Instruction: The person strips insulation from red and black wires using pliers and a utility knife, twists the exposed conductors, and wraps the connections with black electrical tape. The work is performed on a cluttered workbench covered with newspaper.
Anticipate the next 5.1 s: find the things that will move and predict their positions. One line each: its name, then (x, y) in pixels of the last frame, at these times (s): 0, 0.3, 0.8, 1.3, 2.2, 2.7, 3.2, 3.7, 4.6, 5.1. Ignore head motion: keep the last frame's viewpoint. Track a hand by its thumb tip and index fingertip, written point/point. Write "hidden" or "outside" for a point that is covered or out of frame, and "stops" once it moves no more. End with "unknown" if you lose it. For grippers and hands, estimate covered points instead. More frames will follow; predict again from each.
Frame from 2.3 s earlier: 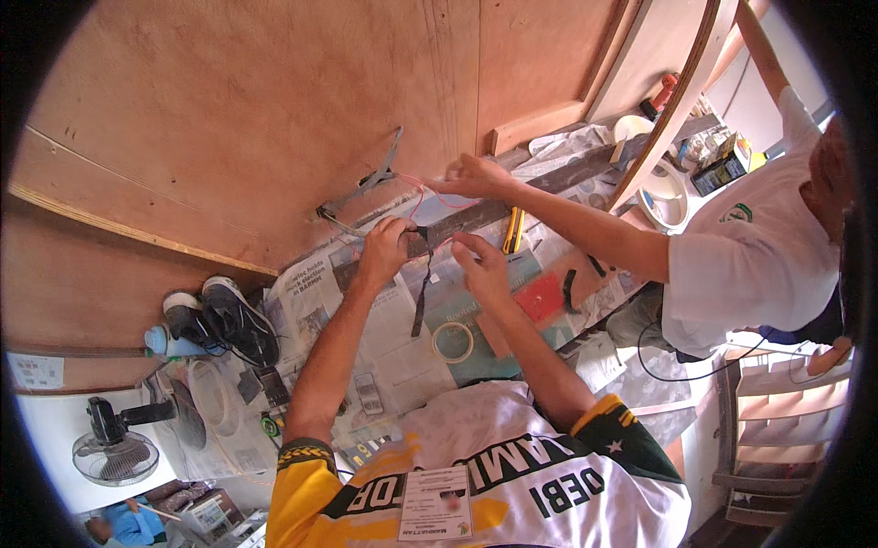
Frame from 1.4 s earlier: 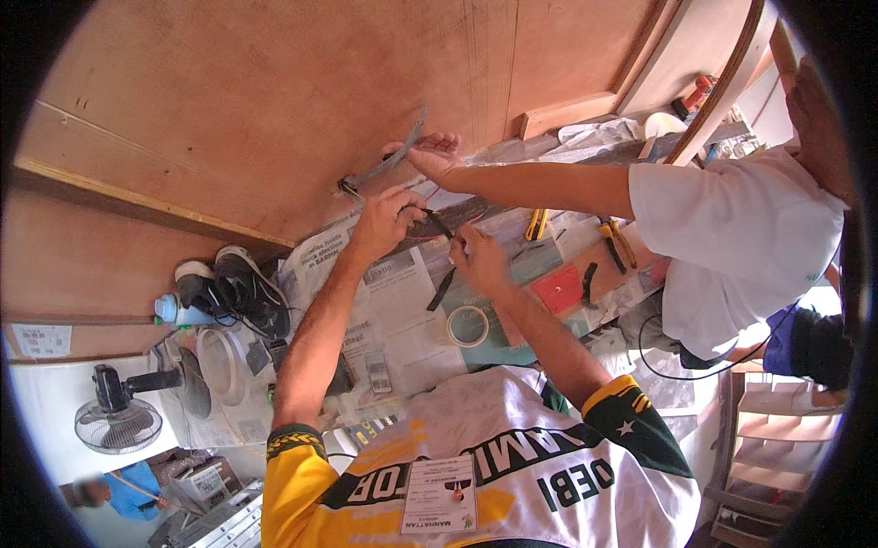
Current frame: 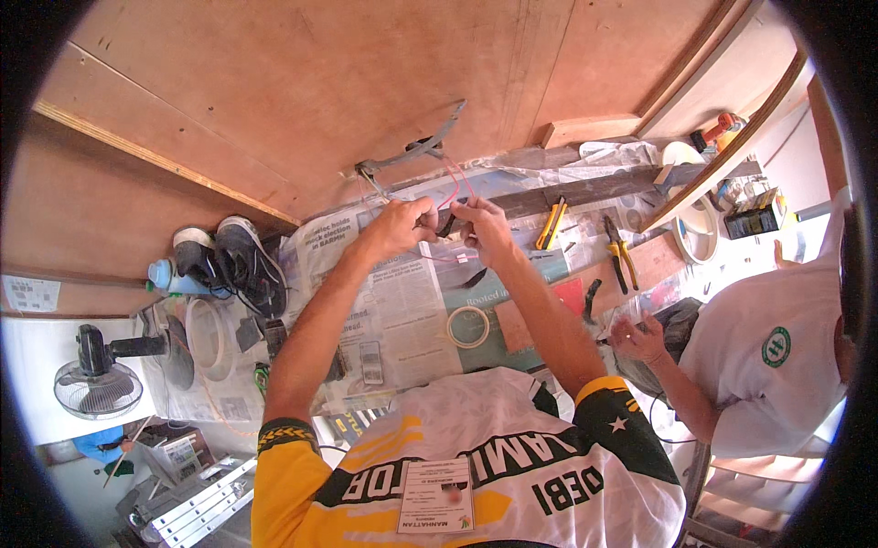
strip of black electrical tape: (450, 225) (452, 220) (449, 212) (466, 204) (464, 215) (456, 264) (454, 275) (470, 251) (461, 227) (449, 191)
red wire: (450, 189) (457, 185) (454, 185) (450, 190) (455, 185) (465, 178) (464, 179) (466, 179) (459, 185) (449, 164)
left hand: (433, 239)/(428, 224) (436, 234)/(434, 215) (425, 227)/(420, 209) (428, 236)/(424, 219) (440, 223)/(441, 213) (441, 197)/(443, 190) (443, 199)/(445, 193) (441, 197)/(445, 190) (435, 226)/(442, 216) (435, 221)/(428, 208)
right hand: (455, 199)/(460, 209) (462, 196)/(468, 200) (466, 206)/(479, 208) (485, 187)/(497, 189) (473, 224)/(495, 204) (463, 339)/(476, 327) (470, 377)/(477, 369) (477, 270)/(466, 276) (459, 201)/(452, 209) (453, 187)/(452, 193)

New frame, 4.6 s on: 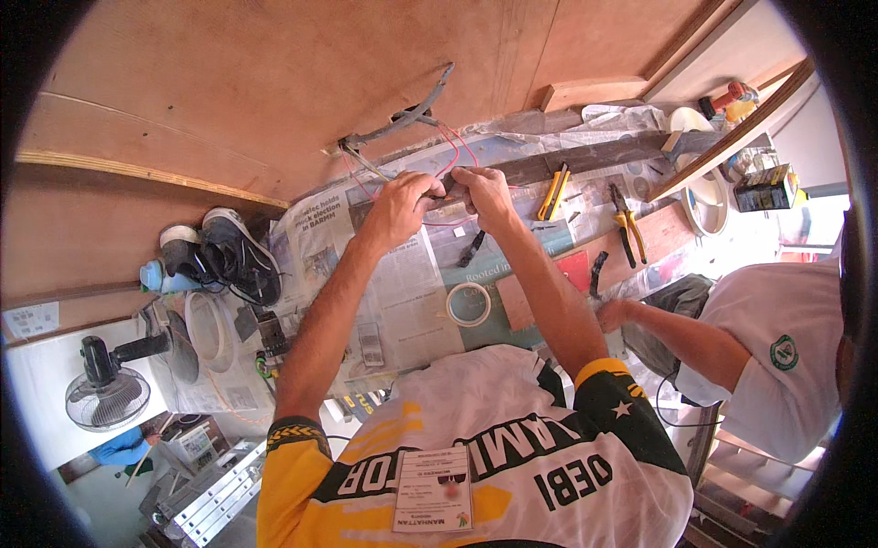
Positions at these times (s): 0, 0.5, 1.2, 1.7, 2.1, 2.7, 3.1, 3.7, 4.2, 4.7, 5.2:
strip of black electrical tape: (458, 199) (444, 161) (466, 227) (445, 186) (438, 192) (442, 170) (449, 155) (602, 85) (524, 267) stops
red wire: (454, 153) (442, 131) (460, 144) (460, 145) (457, 151) (448, 140) (439, 134) (452, 161) (456, 155) stops
left hand: (430, 199)/(437, 188) (430, 193)/(422, 180) (436, 171)/(440, 162) (431, 180)/(434, 172) (425, 191)/(429, 183) (422, 198)/(424, 191) (424, 190)/(428, 183) (427, 204)/(424, 195) (439, 198)/(434, 187) (441, 196)/(431, 184) (440, 205)/(433, 191)
right hand: (455, 170)/(449, 178) (448, 157)/(446, 163) (460, 279)/(461, 253) (466, 181)/(440, 197) (451, 182)/(445, 190) (448, 152)/(446, 159) (456, 129)/(454, 132) (615, 84)/(601, 87) (534, 311)/(536, 300) (541, 319)/(546, 318) (595, 293)/(606, 285)

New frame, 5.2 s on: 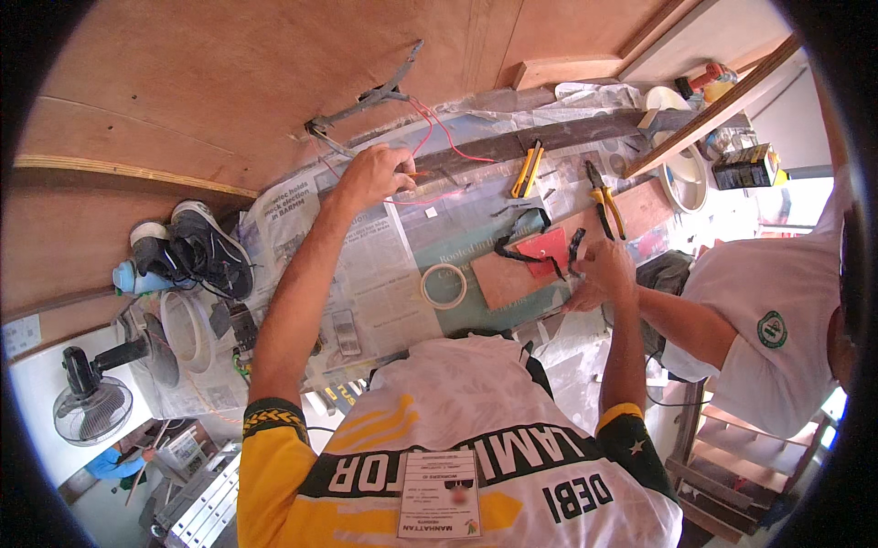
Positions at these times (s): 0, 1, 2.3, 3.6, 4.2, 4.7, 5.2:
pliers with yellow and black handles: (602, 196) (467, 226) (475, 203) (466, 223) (466, 214) (484, 171) (583, 177)
left hand: (412, 186)/(405, 171) (407, 190)/(403, 183) (404, 199)/(398, 188) (410, 188)/(401, 180) (410, 190)/(401, 181) (407, 177)/(402, 178) (411, 164)/(403, 151)
right hand: (575, 272)/(585, 264) (496, 246)/(489, 255) (501, 223)/(495, 212) (492, 233)/(489, 247) (487, 224)/(484, 237) (509, 181)/(508, 175) (578, 198)/(590, 186)

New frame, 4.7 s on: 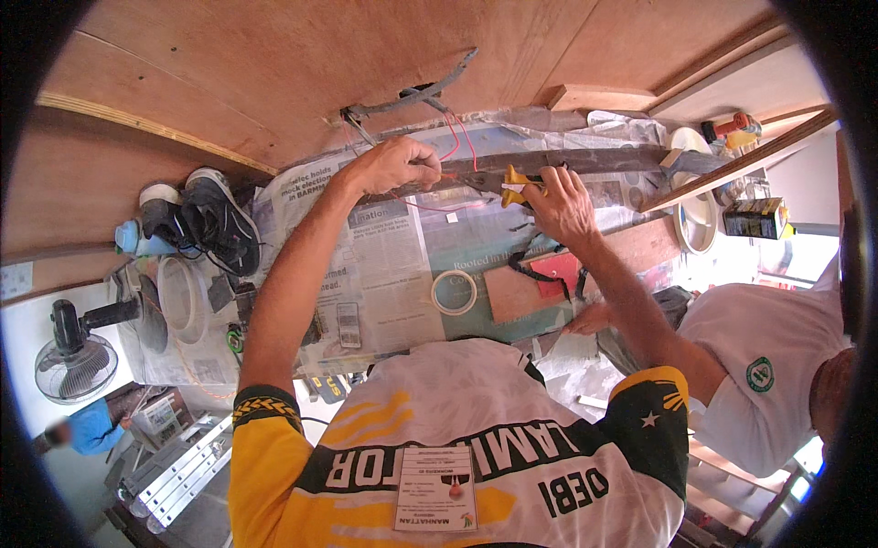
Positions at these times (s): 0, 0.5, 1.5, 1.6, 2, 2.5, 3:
pliers with yellow and black handles: (513, 186) (601, 203) stops
red wire: (456, 141) (466, 132) (468, 136) (464, 135) (494, 156) (486, 149) (470, 155)
grey sheathed cable: (364, 133) (364, 130) (365, 126) (362, 126) (360, 131) (374, 148) (370, 146)
left hand: (435, 180)/(429, 180) (441, 167)/(435, 153) (442, 137)/(440, 133) (440, 140)/(437, 136) (422, 160)/(418, 154) (408, 182)/(401, 173) (407, 177)/(400, 170)
right hand: (532, 198)/(532, 192) (592, 222)/(605, 213) (450, 164)/(453, 157) (444, 160)/(445, 160) (514, 164)/(500, 171) (499, 179)/(487, 175) (590, 231)/(605, 218)

